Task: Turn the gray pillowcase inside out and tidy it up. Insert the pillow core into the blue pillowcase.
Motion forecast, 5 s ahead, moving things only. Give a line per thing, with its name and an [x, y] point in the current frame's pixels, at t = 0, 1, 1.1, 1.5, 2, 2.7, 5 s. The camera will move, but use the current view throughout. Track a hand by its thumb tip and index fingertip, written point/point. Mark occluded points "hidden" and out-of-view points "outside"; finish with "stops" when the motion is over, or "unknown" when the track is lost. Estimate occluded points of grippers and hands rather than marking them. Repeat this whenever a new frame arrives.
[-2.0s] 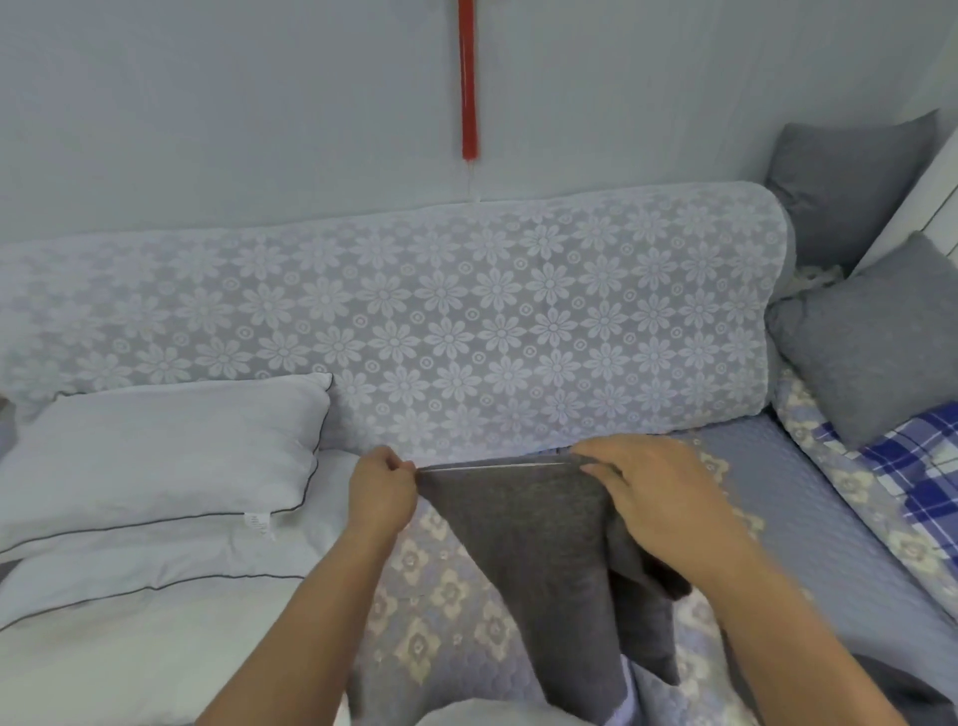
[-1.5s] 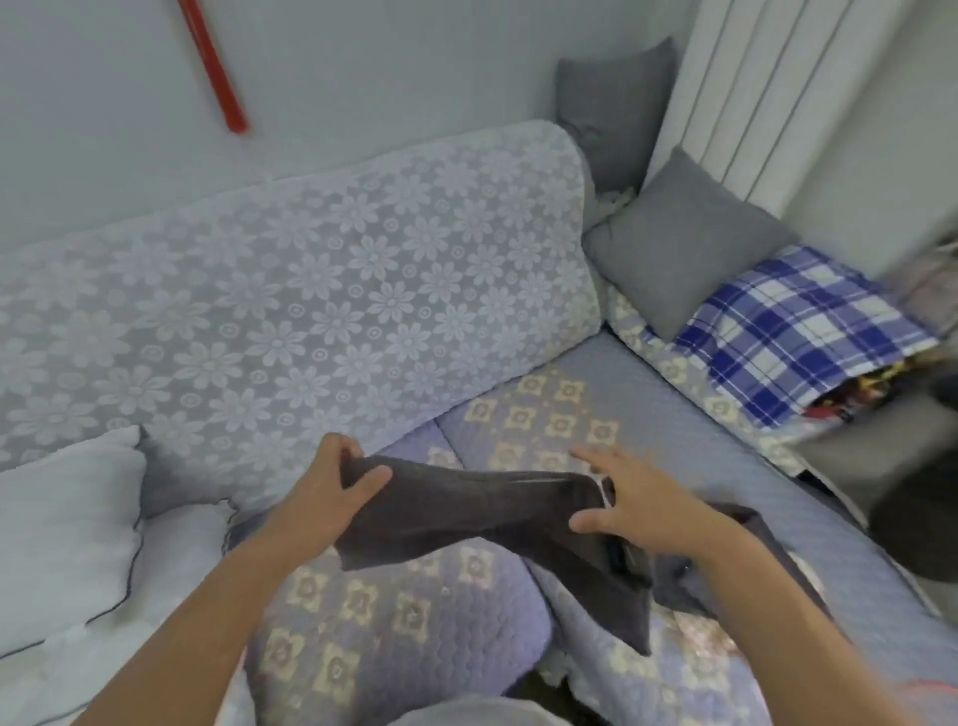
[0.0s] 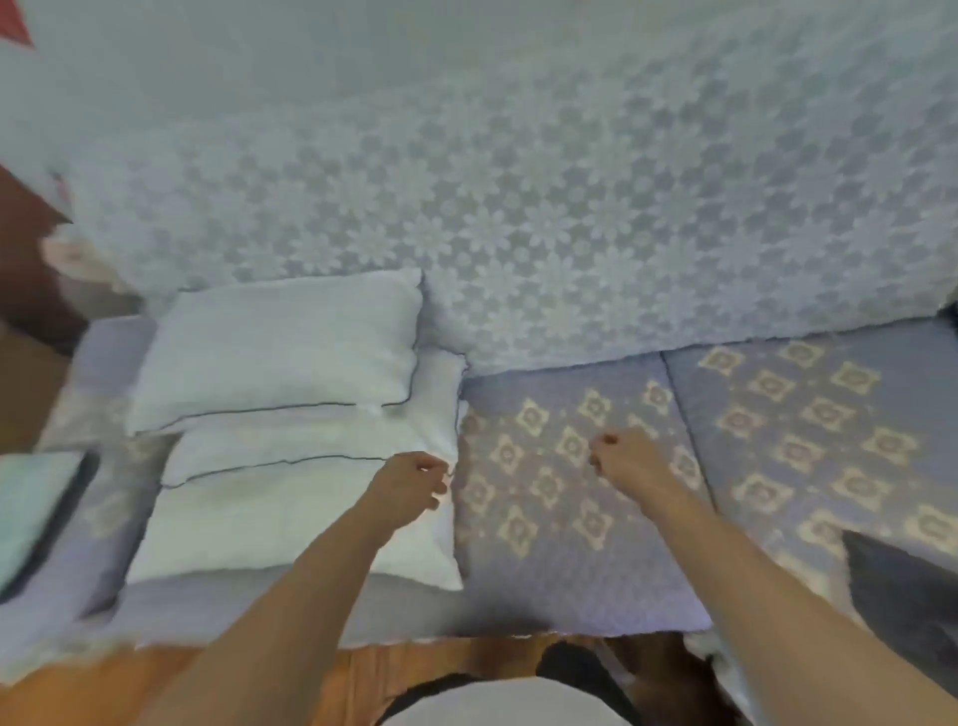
blue patterned pillowcase: [30, 509] [30, 509] [30, 509] [30, 509] [19, 525] outside [9, 494]
left hand: [440, 475]/[446, 484] outside outside outside outside outside outside
right hand: [595, 447]/[596, 470] [61, 514]/[48, 519] [23, 537]/[11, 539] [16, 535]/[15, 545] outside outside [227, 555]/[255, 537]

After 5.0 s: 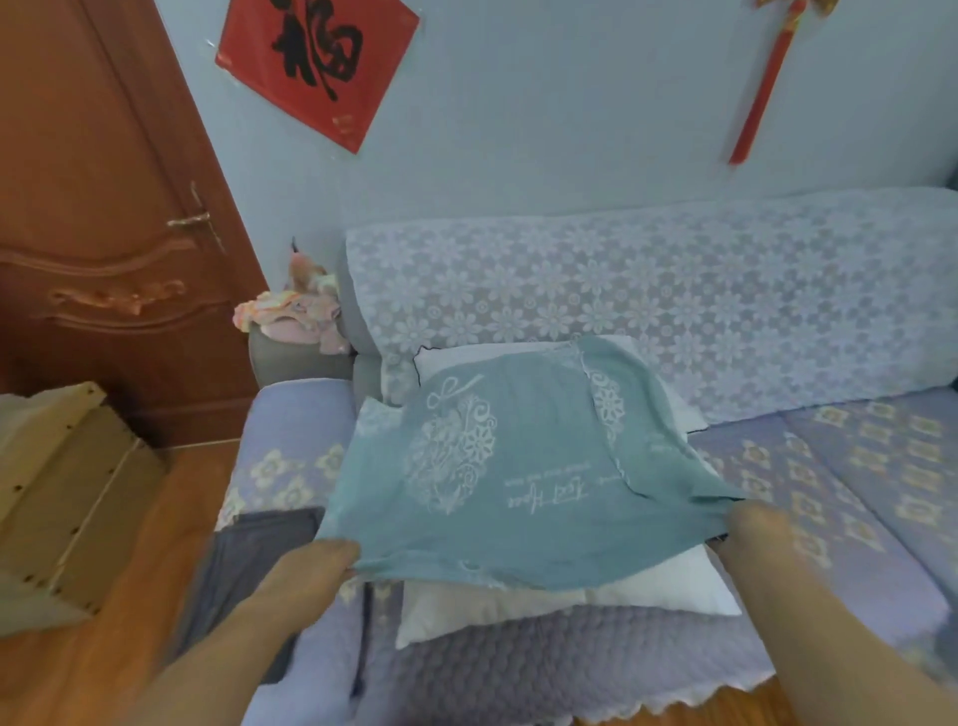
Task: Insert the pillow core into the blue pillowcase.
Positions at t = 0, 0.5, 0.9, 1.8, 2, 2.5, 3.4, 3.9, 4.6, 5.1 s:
blue patterned pillowcase: [524, 472] [513, 457] [336, 416] [438, 433] [438, 433] [438, 433] [438, 433] [438, 433] [438, 433] [263, 482]
white pillow with dark piping: [494, 359] [494, 359] [494, 359] [528, 400] [622, 406] [787, 509] stops
white pillow with dark piping: [590, 475] [590, 475] [590, 475] [590, 475] [590, 475] [568, 465] [789, 412] stops
left hand: [355, 571]/[357, 577] [418, 493]/[431, 484] [260, 401]/[261, 380] [554, 374]/[557, 368] [667, 337]/[660, 329] [633, 446]/[630, 442] [799, 414]/[797, 426] [592, 484]/[591, 495] [287, 591]/[240, 588] [306, 442]/[295, 452]
right hand: [738, 511]/[731, 504] [581, 458]/[564, 463] [492, 433]/[480, 435] [676, 408]/[673, 410] [800, 396]/[794, 392] [699, 438]/[697, 443] [873, 383]/[893, 378] [708, 417]/[711, 405] [427, 540]/[427, 539] [292, 475]/[301, 441]

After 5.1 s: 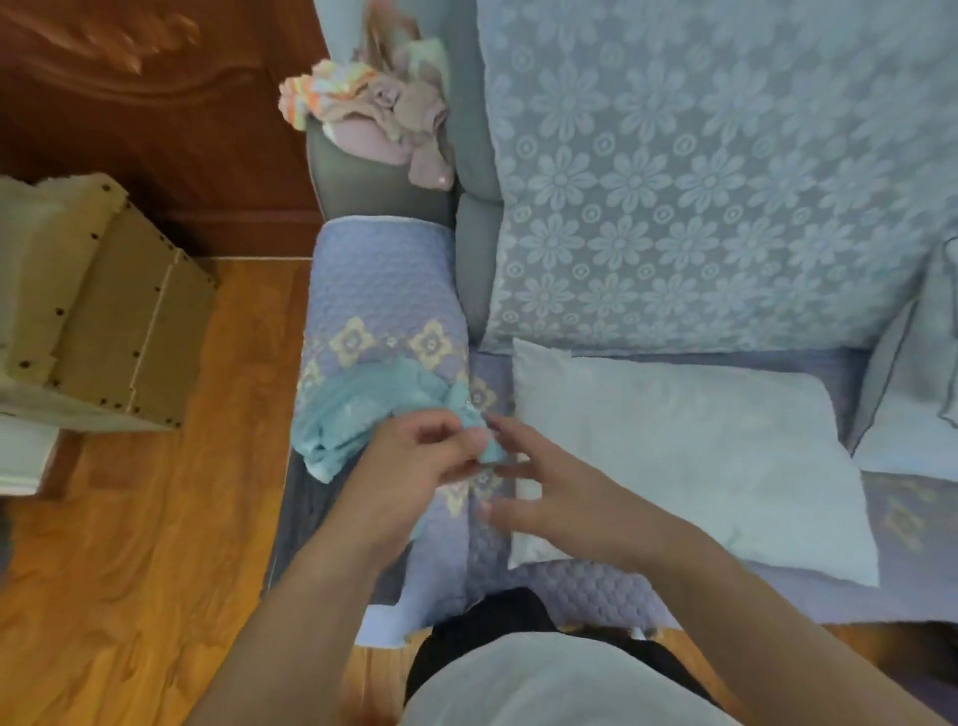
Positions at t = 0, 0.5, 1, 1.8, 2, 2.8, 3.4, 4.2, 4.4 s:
blue patterned pillowcase: [374, 407] [883, 341] outside [765, 356] [678, 502] [790, 494] outside [766, 302] [697, 407]
left hand: [485, 432]/[477, 460] outside [888, 149]/[888, 148] [856, 364]/[827, 350] [642, 603]/[615, 603] outside outside [568, 431]/[577, 446] [768, 617]/[776, 642]

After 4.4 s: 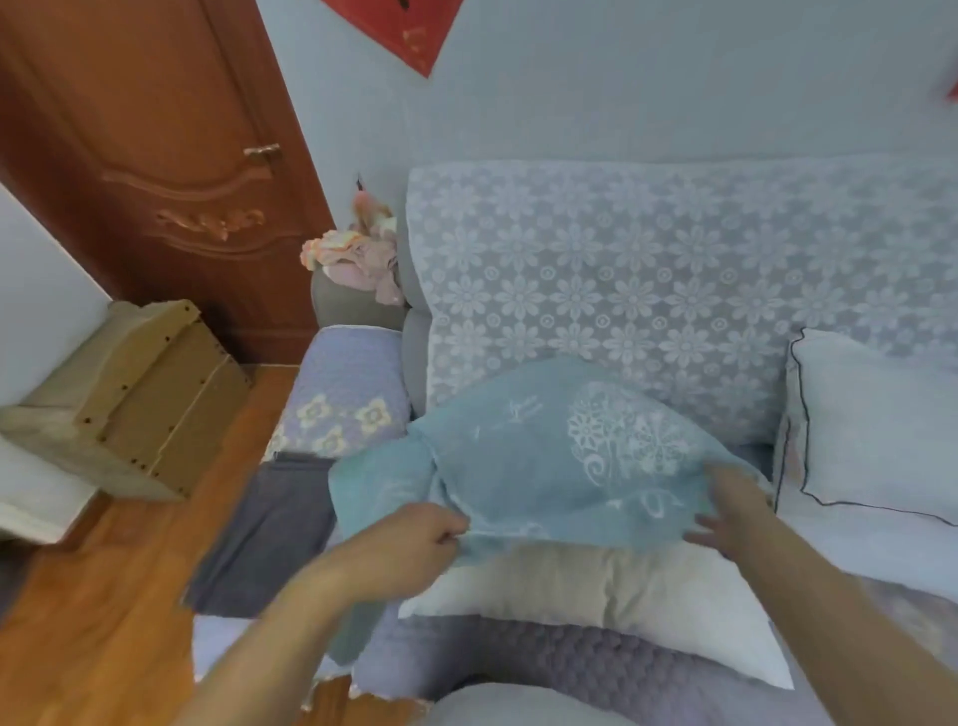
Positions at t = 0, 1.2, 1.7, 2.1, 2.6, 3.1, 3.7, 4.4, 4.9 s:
blue patterned pillowcase: [539, 457] [683, 591] [618, 521] [510, 573] [560, 586] [564, 552] [613, 598] [622, 571] [637, 548]
left hand: [441, 540]/[431, 548] [526, 469]/[536, 465] [438, 401]/[451, 413] [343, 575]/[344, 526] [485, 461]/[519, 459] [497, 424]/[509, 450] [571, 599]/[550, 560] [574, 537]/[562, 523] [577, 477]/[591, 478]
right hand: [685, 466]/[696, 483] [783, 640]/[836, 577] [939, 525]/[903, 462] [728, 508]/[671, 440] [574, 516]/[580, 454] [644, 447]/[617, 450] [705, 487]/[680, 463] [715, 445]/[691, 449] [708, 447]/[711, 468]

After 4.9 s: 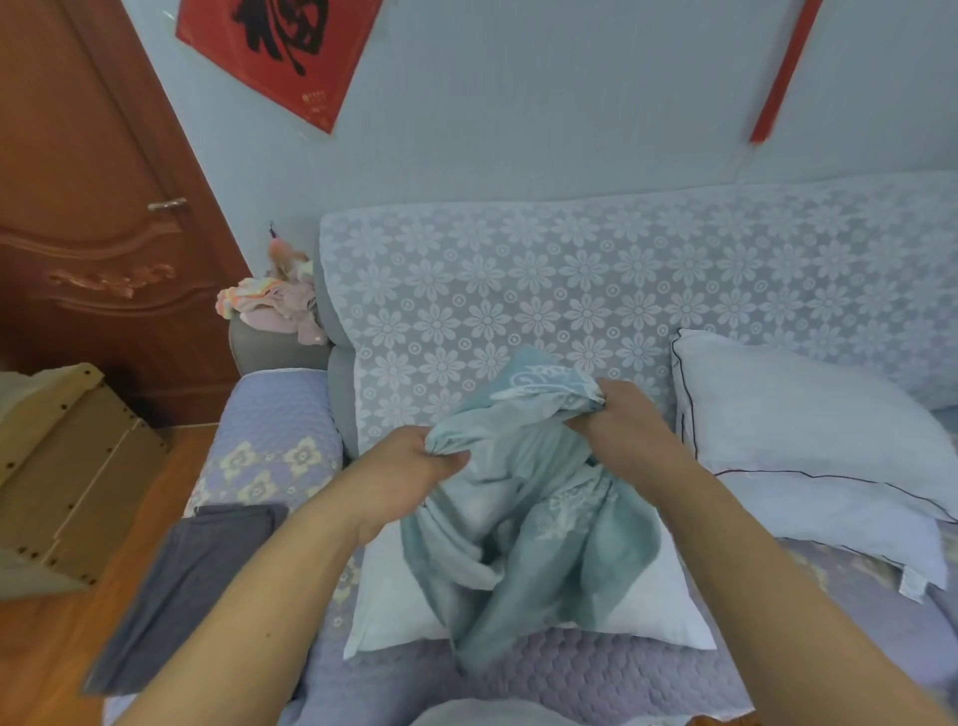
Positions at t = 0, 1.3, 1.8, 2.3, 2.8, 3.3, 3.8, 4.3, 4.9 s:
blue patterned pillowcase: [524, 501] [504, 518] [513, 544] [509, 560] [502, 557] [508, 568] [507, 553] [449, 551] [296, 523]
left hand: [468, 450]/[481, 450] [476, 450]/[486, 445] [501, 507]/[507, 484] [478, 499]/[492, 480] [469, 485]/[466, 442] [481, 503]/[487, 461] [459, 457]/[476, 440] [420, 497]/[430, 475] [275, 454]/[276, 430]
right hand: [570, 409]/[574, 426] [510, 436]/[516, 430] [522, 456]/[513, 462] [510, 508]/[495, 495] [489, 485]/[480, 491] [497, 513]/[483, 503] [479, 503]/[473, 480] [450, 492]/[434, 476] [299, 518]/[317, 510]

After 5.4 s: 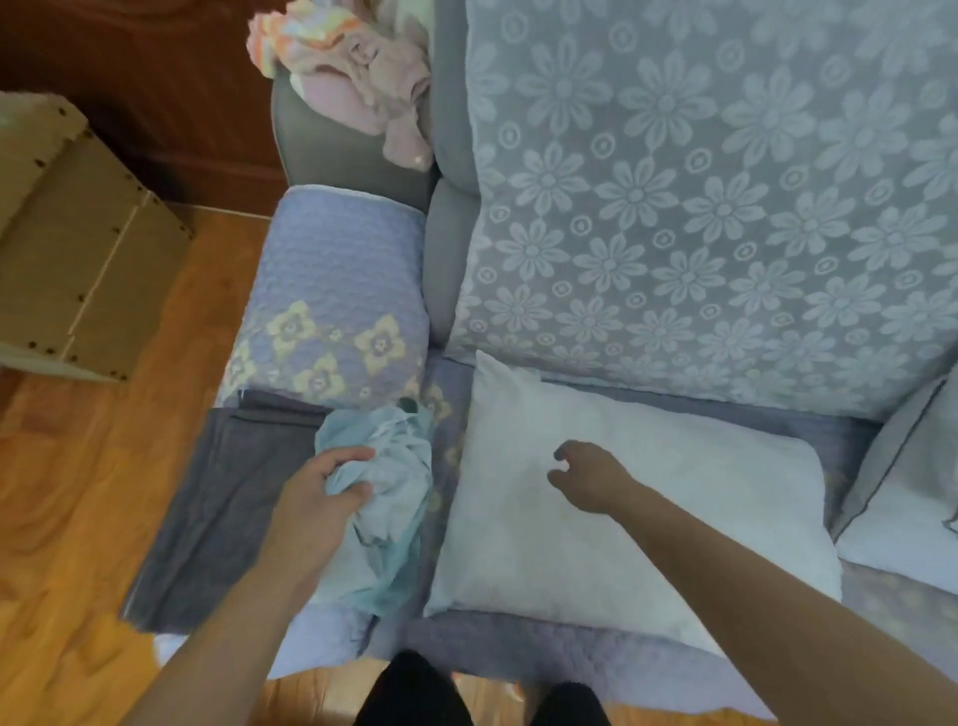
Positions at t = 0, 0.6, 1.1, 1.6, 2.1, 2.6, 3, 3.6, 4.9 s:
blue patterned pillowcase: [382, 501] [432, 502] [567, 603] [609, 580] [640, 553] [642, 607] [607, 619] [536, 600] [730, 646]
plain white pillow core: [629, 516] [645, 568] [693, 617] [716, 620] [719, 616] [731, 613] [721, 593] [694, 573] [792, 668]
left hand: [367, 483]/[376, 455] [431, 470]/[438, 435] [545, 591]/[629, 524] [599, 625]/[677, 540] [661, 649]/[716, 596] [685, 680]/[636, 571] [603, 630]/[585, 600] [478, 619]/[478, 658] [694, 693]/[737, 687]
right hand: [549, 472]/[559, 455] [578, 505]/[576, 505] [603, 572]/[593, 547] [634, 570]/[648, 589] [667, 589]/[642, 585] [689, 608]/[647, 577] [675, 568]/[631, 574] [626, 578]/[624, 607] [809, 534]/[779, 542]

